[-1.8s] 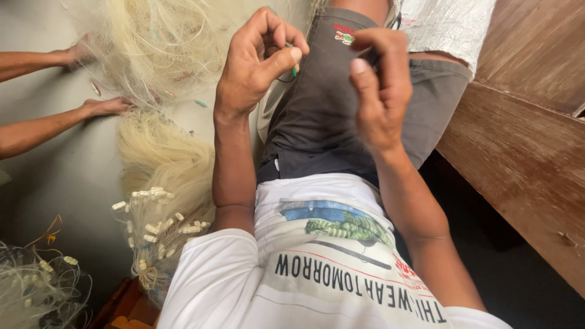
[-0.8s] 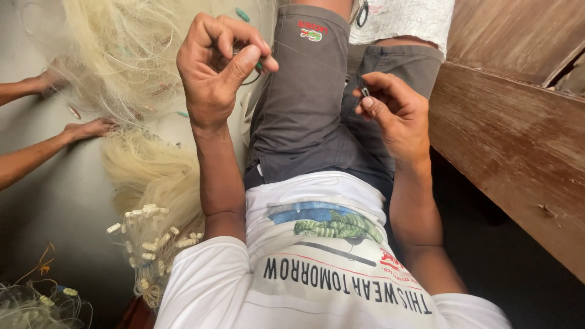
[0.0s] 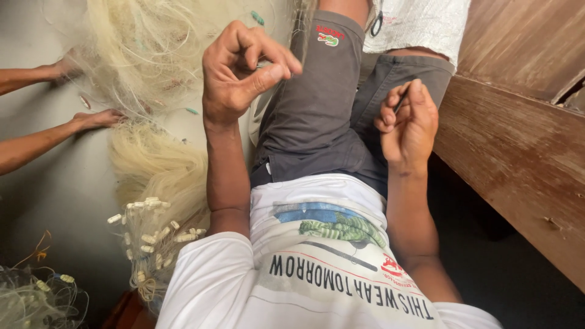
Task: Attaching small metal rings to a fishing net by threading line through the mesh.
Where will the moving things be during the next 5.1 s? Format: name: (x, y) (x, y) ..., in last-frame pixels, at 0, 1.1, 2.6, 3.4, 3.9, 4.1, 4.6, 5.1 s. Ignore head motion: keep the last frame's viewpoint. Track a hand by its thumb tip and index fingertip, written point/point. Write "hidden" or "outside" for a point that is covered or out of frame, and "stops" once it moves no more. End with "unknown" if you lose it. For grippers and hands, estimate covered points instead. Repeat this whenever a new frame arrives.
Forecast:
black netting needle: (401, 101) (249, 153) (334, 55) (318, 63) (320, 93) (347, 78) (409, 91) (315, 67)
fishing net with metal rings: (300, 32) (312, 39) (296, 27) (285, 25) (286, 22) (282, 24) stops
left hand: (278, 72)/(246, 65) (284, 88)/(284, 69) (294, 75)/(278, 62) (290, 74)/(274, 62) (289, 74)/(275, 63) (290, 71)/(273, 59) (290, 66)/(262, 52) (297, 86)/(264, 66)
right hand: (422, 85)/(405, 92) (252, 154)/(247, 139) (330, 49)/(326, 45) (316, 59)/(318, 52) (317, 120)/(323, 104) (343, 76)/(336, 68) (414, 99)/(414, 87) (322, 72)/(306, 65)

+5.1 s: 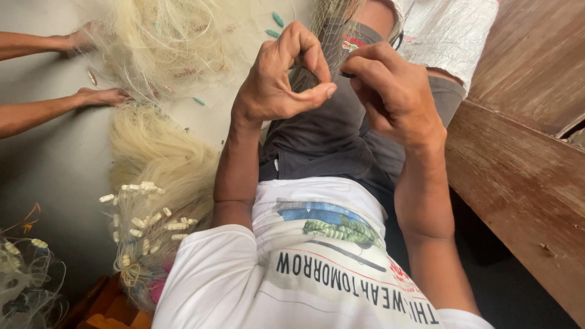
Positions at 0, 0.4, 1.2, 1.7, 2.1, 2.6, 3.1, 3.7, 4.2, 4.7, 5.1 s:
black netting needle: (353, 74) (352, 67) (334, 77) (333, 75) (336, 76) (339, 64) (368, 81) (354, 97) (352, 104) (353, 107) (378, 91)
fishing net with metal rings: (331, 29) (330, 33) (328, 15) (315, 13) (319, 12) (317, 11) (322, 2) (319, 9) (320, 15) (327, 15) (326, 25)
left hand: (332, 89)/(308, 65) (329, 94)/(303, 67) (312, 78)/(272, 78) (311, 82)/(272, 78) (321, 75)/(279, 69) (319, 66)/(286, 72) (308, 70)/(293, 66) (310, 75)/(282, 66) (315, 77)/(279, 65) (313, 74)/(282, 58) (316, 70)/(281, 63)
right hand: (358, 80)/(346, 70) (347, 68)/(338, 63) (331, 74)/(326, 68) (330, 73)/(328, 71) (331, 73)/(330, 68) (341, 63)/(337, 60) (331, 78)/(337, 56) (319, 85)/(325, 78) (327, 84)/(327, 73) (324, 86)/(327, 75) (346, 74)/(346, 70)

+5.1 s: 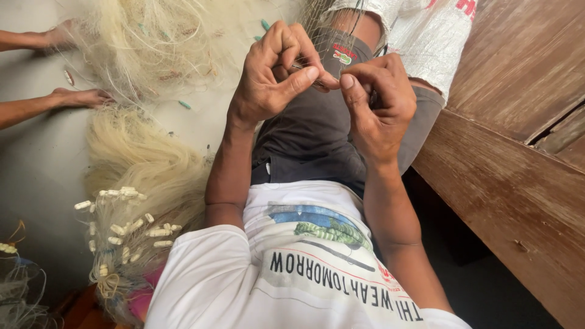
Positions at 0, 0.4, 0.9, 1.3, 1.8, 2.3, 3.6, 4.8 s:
black netting needle: (373, 97) (382, 107) (372, 85) (360, 118) (382, 87) (380, 79) (323, 105) (366, 147)
fishing net with metal rings: (327, 32) (331, 36) (335, 31) (332, 34) (334, 35) (329, 39) (324, 41) (327, 47)
left hand: (315, 74)/(282, 65) (316, 84)/(284, 71) (321, 80)/(284, 74) (316, 76)/(288, 70) (325, 80)/(289, 69) (324, 81)/(287, 68) (310, 82)/(293, 70) (316, 92)/(300, 73)
right hand: (343, 79)/(343, 75) (349, 88)/(352, 75) (331, 75)/(333, 69) (335, 108)/(329, 93) (346, 69)/(347, 64) (360, 83)/(349, 63) (319, 153)/(311, 139) (342, 134)/(353, 113)

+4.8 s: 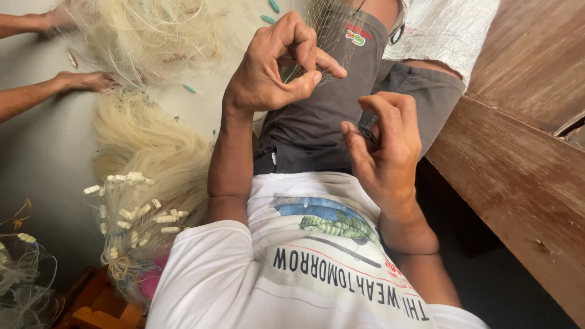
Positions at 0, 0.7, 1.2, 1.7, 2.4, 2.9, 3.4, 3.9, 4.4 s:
black netting needle: (373, 139) (365, 171) (380, 185) (432, 185) (445, 98) (403, 21) (364, 20) (343, 60) (339, 77)
fishing net with metal rings: (329, 26) (331, 26) (330, 29) (332, 25) (338, 15) (321, 4) (316, 1) (324, 5) (331, 9)
left hand: (318, 78)/(299, 58) (315, 78)/(299, 62) (319, 80)/(300, 64) (326, 77)/(300, 66) (321, 68)/(289, 64) (325, 65)/(285, 76) (322, 65)/(282, 76) (321, 74)/(281, 64) (327, 80)/(295, 67)
right hand: (347, 124)/(359, 101) (348, 163)/(345, 158) (354, 174)/(354, 167) (405, 185)/(402, 178) (418, 91)/(429, 66) (392, 27)/(382, 14) (380, 44)/(349, 25) (358, 58)/(354, 60) (360, 76)/(337, 66)

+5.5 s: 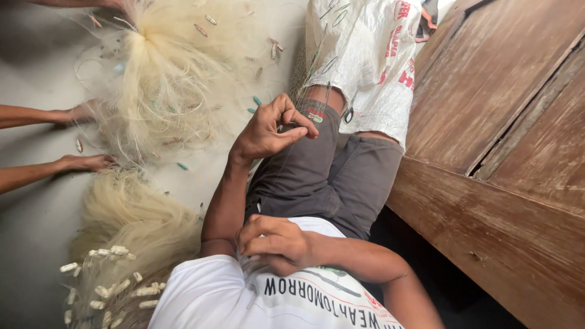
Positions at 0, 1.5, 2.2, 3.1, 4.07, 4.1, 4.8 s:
black netting needle: (249, 243) hidden hidden (366, 192) (399, 176) (399, 176) (402, 159)
fishing net with metal rings: (306, 87) (304, 85) (311, 85) (313, 92) (314, 99) (313, 99) (313, 93)
right hand: (255, 253)/(244, 255) (317, 156)/(318, 142) (343, 182)/(340, 179) (356, 192)/(353, 190) (393, 181)/(391, 178) (394, 180)/(393, 177) (399, 164)/(396, 162)

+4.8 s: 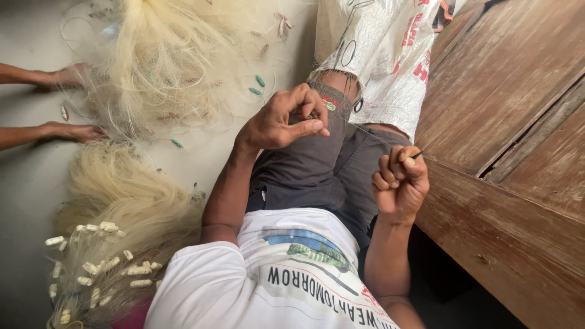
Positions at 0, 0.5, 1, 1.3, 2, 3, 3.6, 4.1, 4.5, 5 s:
black netting needle: (411, 158) (380, 144) (377, 142) (375, 148) (384, 177) hidden (328, 111) (335, 113) (328, 111) (373, 117)
fishing net with metal rings: (329, 84) (329, 49) (336, 43) (335, 49) (337, 56) (329, 58) (330, 59) stops
left hand: (323, 125)/(303, 120) (318, 92)/(301, 103) (309, 84)/(323, 63) (310, 84)/(311, 81) (312, 106)/(301, 95) (307, 87)/(304, 91) (312, 95)/(309, 102) (315, 98)/(312, 102) (318, 97)/(315, 101) (319, 99)/(315, 105)
right hand: (407, 162)/(405, 161) (371, 146)/(368, 144) (368, 145)/(366, 142) (363, 150)/(360, 149) (369, 177)/(364, 179) (357, 111)/(354, 90) (325, 113)/(328, 108) (334, 116)/(337, 101) (316, 126)/(314, 119) (395, 110)/(395, 106)

